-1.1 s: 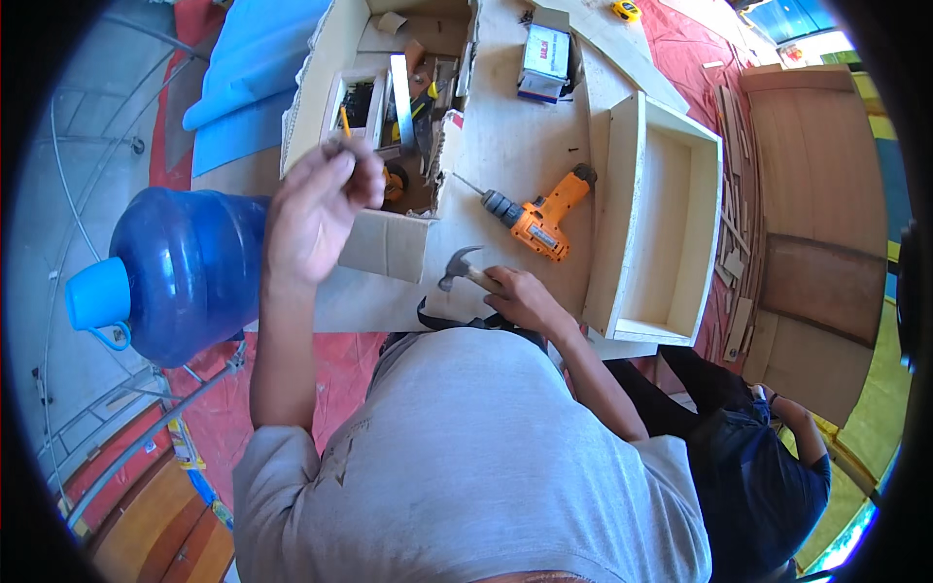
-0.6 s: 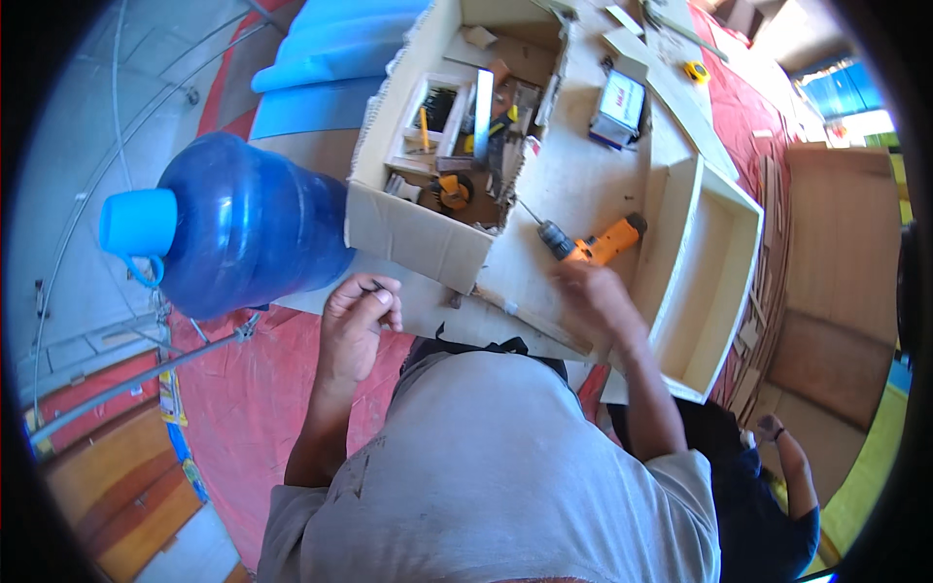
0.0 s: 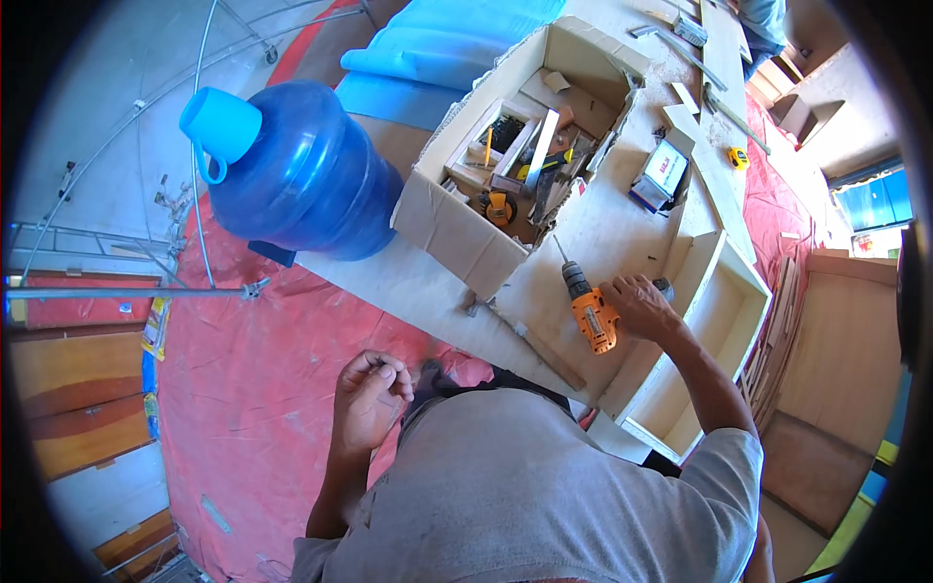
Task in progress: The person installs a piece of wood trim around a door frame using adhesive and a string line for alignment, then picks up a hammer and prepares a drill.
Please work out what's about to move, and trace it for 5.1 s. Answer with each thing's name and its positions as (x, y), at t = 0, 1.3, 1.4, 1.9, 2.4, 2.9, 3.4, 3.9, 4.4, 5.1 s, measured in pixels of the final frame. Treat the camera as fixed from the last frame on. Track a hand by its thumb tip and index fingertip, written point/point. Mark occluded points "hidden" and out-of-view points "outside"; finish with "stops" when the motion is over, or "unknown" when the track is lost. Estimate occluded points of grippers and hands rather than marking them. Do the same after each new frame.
orange cordless drill: (595, 312) (217, 478) (209, 489) (204, 530) (209, 564) outside outside outside outside outside
small dark screw: (380, 364) hidden hidden (235, 558) outside outside outside outside stops
left hand: (388, 371)/(394, 366) (228, 516)/(226, 511) (226, 525)/(225, 522) (238, 562)/(235, 560) outside outside outside outside stops
right hand: (619, 315)/(606, 293) (239, 480)/(236, 474) (229, 490)/(226, 486) (216, 528)/(214, 527) (217, 561)/(216, 562) outside outside outside outside outside

